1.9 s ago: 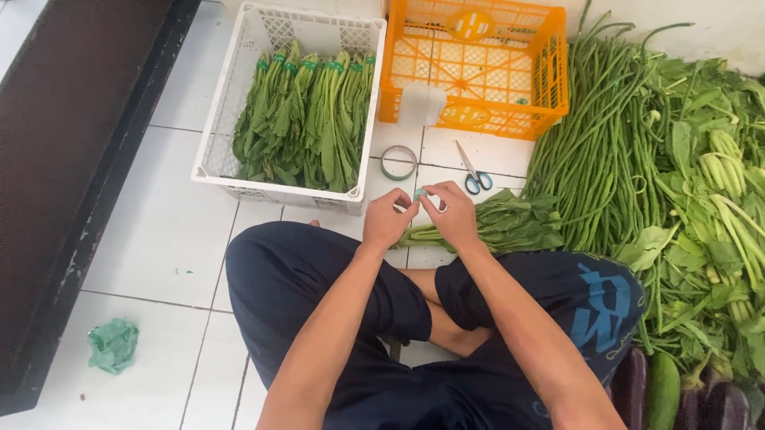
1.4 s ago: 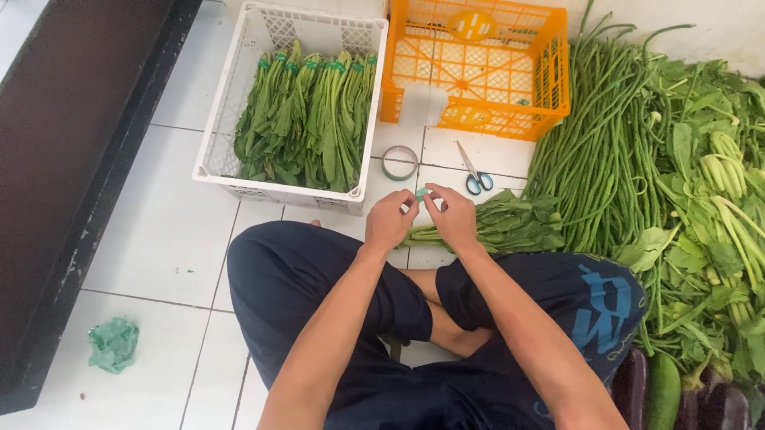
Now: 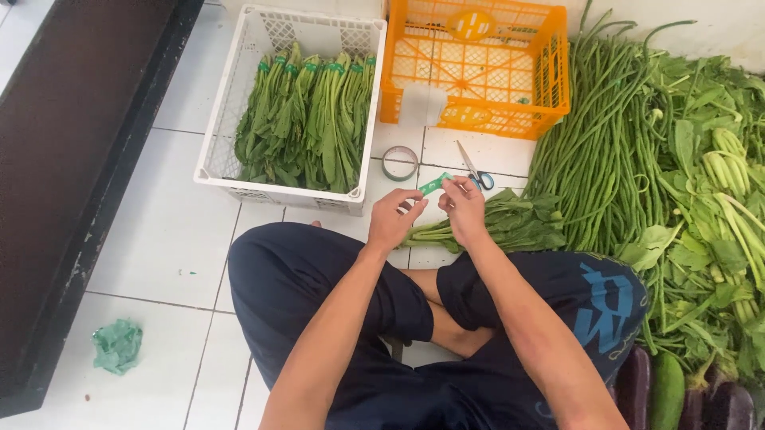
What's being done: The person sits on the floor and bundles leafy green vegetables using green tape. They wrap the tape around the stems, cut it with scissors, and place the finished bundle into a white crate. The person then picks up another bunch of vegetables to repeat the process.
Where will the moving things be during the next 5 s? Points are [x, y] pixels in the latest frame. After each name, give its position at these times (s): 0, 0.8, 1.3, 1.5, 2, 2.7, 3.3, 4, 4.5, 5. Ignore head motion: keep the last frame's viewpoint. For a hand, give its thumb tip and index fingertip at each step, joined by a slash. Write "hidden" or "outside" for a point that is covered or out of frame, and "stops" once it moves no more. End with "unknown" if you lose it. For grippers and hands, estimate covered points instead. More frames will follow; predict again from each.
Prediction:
strip of green tape: [433, 185] [450, 179] [426, 188] [425, 194] [430, 193] [426, 195] [428, 189] stops
left hand: [425, 202]/[421, 197] [426, 205]/[423, 196] [416, 193]/[416, 195] [418, 203]/[417, 198] [421, 210]/[421, 199] [420, 210]/[420, 200] [418, 206]/[419, 198] [417, 207]/[412, 194] [412, 208]/[405, 201] [411, 212]/[406, 203]
right hand: [446, 181]/[450, 183] [456, 174]/[458, 176] [421, 200]/[433, 188] [427, 192]/[434, 188] [435, 186]/[437, 189] [433, 187]/[432, 185] [437, 179]/[435, 179] [426, 193]/[430, 173] [428, 202]/[431, 179] [426, 203]/[432, 176]

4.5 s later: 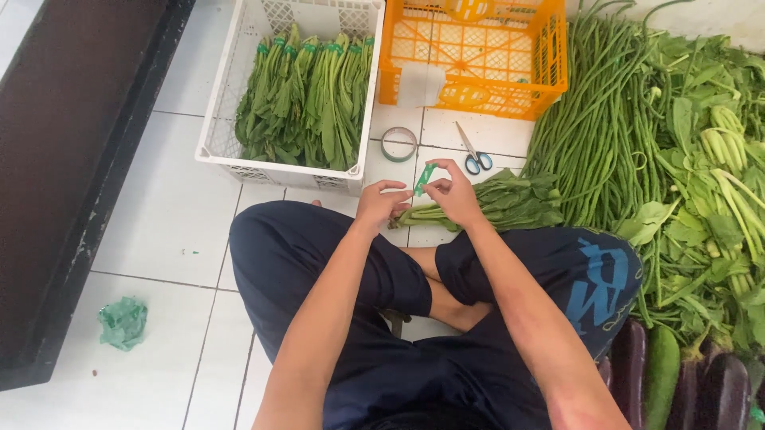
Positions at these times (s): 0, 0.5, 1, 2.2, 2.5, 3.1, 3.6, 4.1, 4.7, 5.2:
left hand: [410, 195]/[404, 188] [410, 199]/[405, 190] [405, 182]/[402, 183] [411, 194]/[408, 186] [411, 197]/[409, 189] [409, 188]/[405, 183] [415, 193]/[412, 188] [420, 198]/[420, 196] [424, 204]/[419, 202] [424, 196]/[412, 192]
right hand: [426, 188]/[429, 165] [425, 189]/[430, 163] [426, 187]/[423, 168] [427, 184]/[414, 181] [423, 185]/[415, 184] [428, 178]/[422, 177] [424, 184]/[418, 181] [427, 182]/[423, 181] stops

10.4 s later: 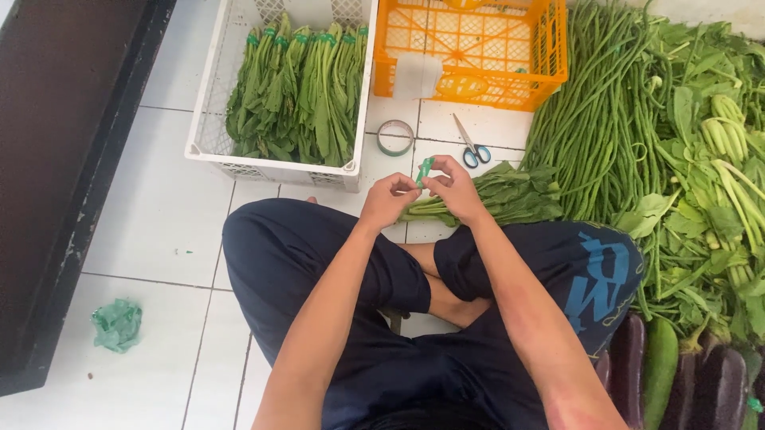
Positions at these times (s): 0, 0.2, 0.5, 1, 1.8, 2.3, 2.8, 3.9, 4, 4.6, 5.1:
strip of green tape: [423, 172] [423, 173] [422, 174] [422, 173] [421, 176] [417, 183] [414, 189] stops
left hand: [417, 194]/[416, 189] [416, 195]/[414, 189] [416, 198]/[411, 191] [414, 199]/[411, 193] [408, 206]/[407, 198] [400, 208]/[403, 200] [399, 202]/[405, 197] [409, 209]/[404, 198] stops
right hand: [424, 179]/[427, 162] [423, 183]/[429, 161] [419, 188]/[426, 162] [420, 189]/[427, 160] [422, 190]/[427, 160] [419, 196]/[421, 168] [418, 202]/[415, 176] stops

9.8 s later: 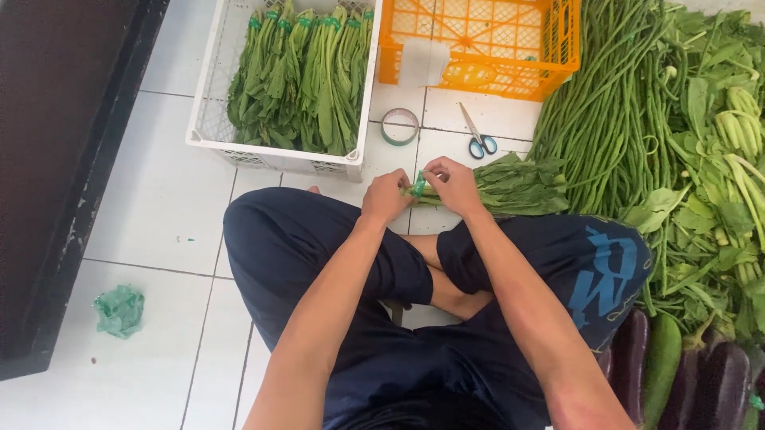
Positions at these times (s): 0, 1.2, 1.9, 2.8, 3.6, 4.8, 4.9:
left hand: [409, 200]/[406, 189] [410, 198]/[406, 189] [404, 194]/[405, 182] [410, 182]/[404, 179] [412, 192]/[405, 179] [422, 193]/[405, 179] [422, 192]/[406, 179]
right hand: [428, 176]/[425, 171] [428, 173]/[425, 170] [428, 177]/[427, 169] [418, 188]/[421, 171] [417, 186]/[420, 171] [420, 182]/[424, 165] [421, 182]/[424, 164]

